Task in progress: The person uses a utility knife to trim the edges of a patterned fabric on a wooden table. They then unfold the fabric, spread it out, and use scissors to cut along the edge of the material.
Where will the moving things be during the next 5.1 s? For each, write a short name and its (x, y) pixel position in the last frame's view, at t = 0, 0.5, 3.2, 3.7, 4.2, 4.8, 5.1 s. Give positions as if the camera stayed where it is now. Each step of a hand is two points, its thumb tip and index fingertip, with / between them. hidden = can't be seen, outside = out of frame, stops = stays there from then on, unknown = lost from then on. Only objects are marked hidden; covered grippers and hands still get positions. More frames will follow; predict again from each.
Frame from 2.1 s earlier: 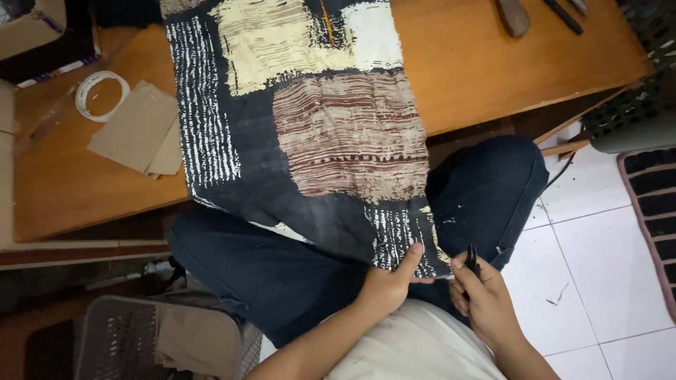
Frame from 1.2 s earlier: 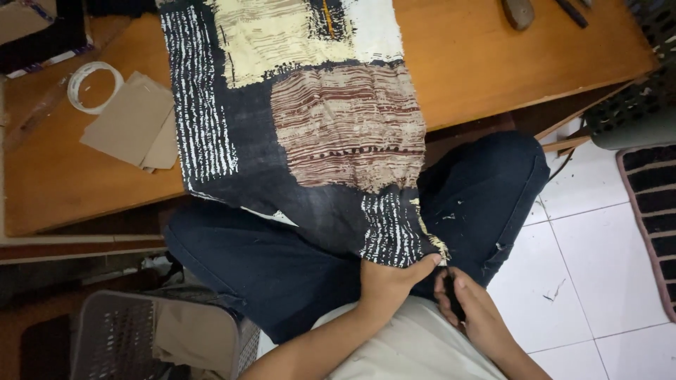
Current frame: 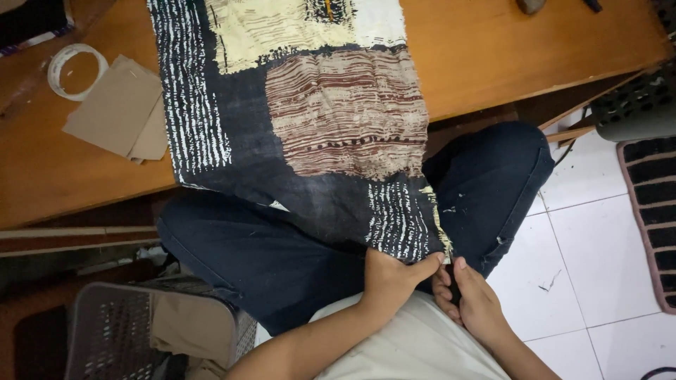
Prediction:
patterned patchwork fabric garment: (294, 87) (293, 88) hidden hidden (278, 73) (293, 79) (293, 78)
small black thread snips: (452, 279) (453, 279) (535, 56) stops
large black-handled scissors: hidden hidden hidden outside (667, 17) (484, 288) (479, 293)
left hand: (440, 254)/(419, 238) (438, 255)/(418, 253) unknown
right hand: (460, 254)/(445, 286) (459, 255)/(444, 286) outside outside (663, 34)/(634, 1) (495, 313)/(465, 283) (481, 299)/(458, 283)

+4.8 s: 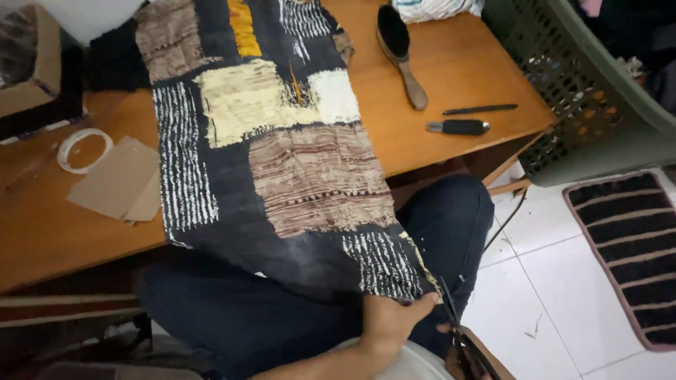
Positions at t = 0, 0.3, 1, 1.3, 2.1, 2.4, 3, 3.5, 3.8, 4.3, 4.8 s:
large black-handled scissors: (456, 327) (452, 332) (446, 326) (444, 324) (445, 325) (445, 325) (444, 324) (444, 323) (443, 321) (441, 316) (439, 314)
right hand: (468, 351)/(440, 325) (453, 337)/(433, 324) (478, 365)/(427, 327) (457, 357)/(426, 329) (448, 339)/(427, 331) (446, 340)/(427, 331) (446, 338)/(427, 335) (447, 341)/(427, 338) (447, 336)/(424, 335) (444, 333)/(419, 320) (443, 330)/(422, 328)

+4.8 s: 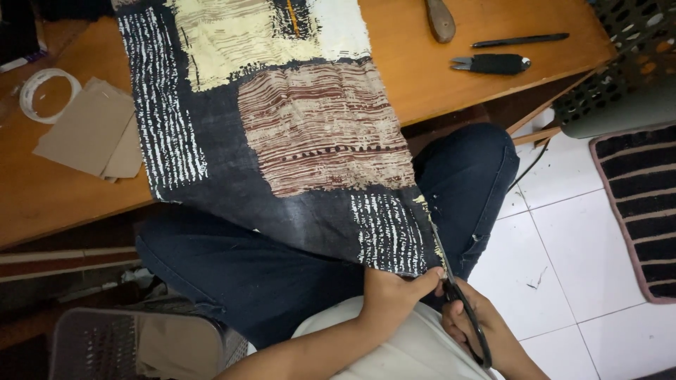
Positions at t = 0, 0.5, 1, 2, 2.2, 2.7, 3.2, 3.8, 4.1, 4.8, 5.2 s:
large black-handled scissors: (451, 283) (455, 283) (450, 282) (448, 277) (448, 277) (448, 275) (452, 275) (445, 264) (443, 260) (441, 258) (447, 261)
left hand: (440, 268)/(411, 234) (441, 271)/(411, 235) (437, 269)/(405, 231) (437, 271)/(415, 242) (438, 272)/(413, 238) (439, 273)/(415, 238) (439, 274)/(415, 240) (436, 273)/(418, 244) (443, 273)/(419, 239) (438, 275)/(414, 250) (433, 275)/(412, 245)
right hand: (454, 300)/(431, 295) (462, 301)/(431, 295) (454, 297)/(424, 271) (452, 290)/(418, 272) (450, 288)/(422, 287) (449, 287)/(425, 292) (463, 284)/(429, 299) (448, 273)/(416, 267) (444, 272)/(412, 250) (441, 272)/(423, 282) (464, 272)/(430, 295)

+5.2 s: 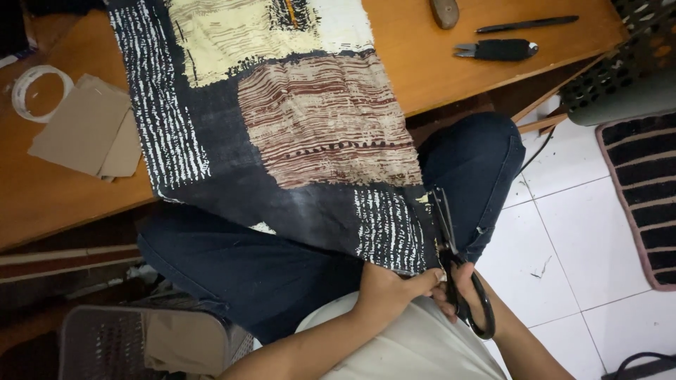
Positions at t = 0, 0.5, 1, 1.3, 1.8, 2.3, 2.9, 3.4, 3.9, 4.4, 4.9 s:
large black-handled scissors: (452, 255) (451, 265) (475, 223) (477, 222) (450, 265) (451, 269) (451, 272) (446, 268) (466, 252) (456, 227) (453, 237)
left hand: (439, 271)/(417, 241) (439, 266)/(418, 237) (435, 265)/(422, 229) (417, 237)/(394, 207) (425, 239)/(393, 213) (433, 236)/(417, 217) (433, 232)/(416, 217) (418, 229)/(407, 199) (435, 248)/(423, 220) (402, 242)/(391, 221) (406, 250)/(384, 223)
right hand: (470, 266)/(435, 289) (447, 280)/(435, 280) (434, 238)/(454, 219) (436, 238)/(452, 219) (455, 282)/(427, 268) (455, 281)/(426, 278) (455, 284)/(429, 285) (430, 289)/(444, 261) (440, 252)/(453, 234) (427, 241)/(434, 223) (417, 251)/(433, 230)

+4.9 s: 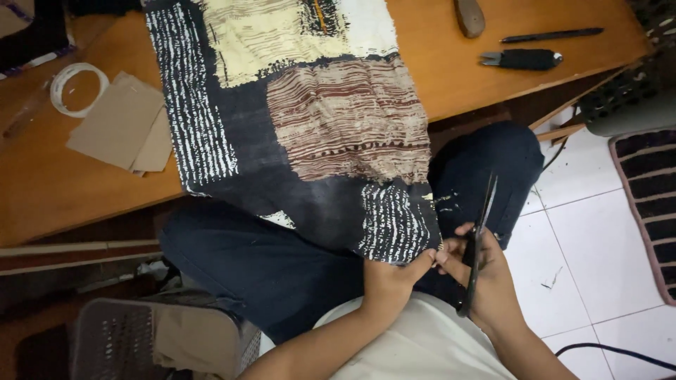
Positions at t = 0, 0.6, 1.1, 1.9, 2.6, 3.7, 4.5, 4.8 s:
patterned patchwork fabric garment: (293, 100) (298, 102) (307, 97) (307, 93) (303, 96) stops
large black-handled scissors: (476, 241) (503, 239) (503, 274) (481, 286) (478, 293) (480, 283) (482, 277) (481, 277)
left hand: (430, 251)/(409, 225) (449, 266)/(419, 225) (455, 253)/(408, 210) (458, 250)/(425, 219) (460, 249)/(431, 224) stops
right hand: (440, 254)/(456, 233) (461, 257)/(475, 232) (499, 307)/(469, 270) (472, 309)/(468, 290) (470, 305)/(465, 301) (461, 310)/(480, 278) (469, 298)/(481, 262) (468, 298)/(480, 264)

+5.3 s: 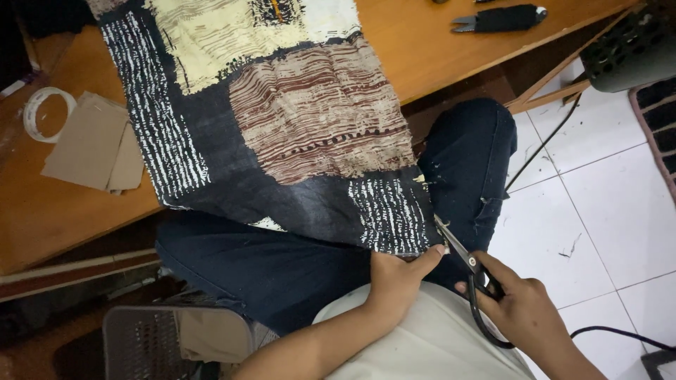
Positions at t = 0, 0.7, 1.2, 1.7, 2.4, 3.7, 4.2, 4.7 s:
patterned patchwork fabric garment: (257, 97) (254, 99) (254, 98) (254, 99) (254, 98) (246, 94) (243, 86) (248, 86)
large black-handled scissors: (474, 269) (470, 268) (471, 267) (469, 269) (465, 270) (525, 175) (620, 34) outside
left hand: (442, 247)/(410, 212) (441, 249)/(415, 214) (442, 248)/(419, 215) (442, 247)/(422, 220) (442, 246)/(420, 216) (405, 240)/(401, 223) (418, 257)/(408, 241) (385, 218)/(391, 223)
right hand: (463, 292)/(473, 257) (462, 292)/(471, 250) (467, 286)/(474, 250) (460, 293)/(463, 248) (458, 290)/(458, 253) (510, 174)/(523, 148) (608, 62)/(659, 27) outside

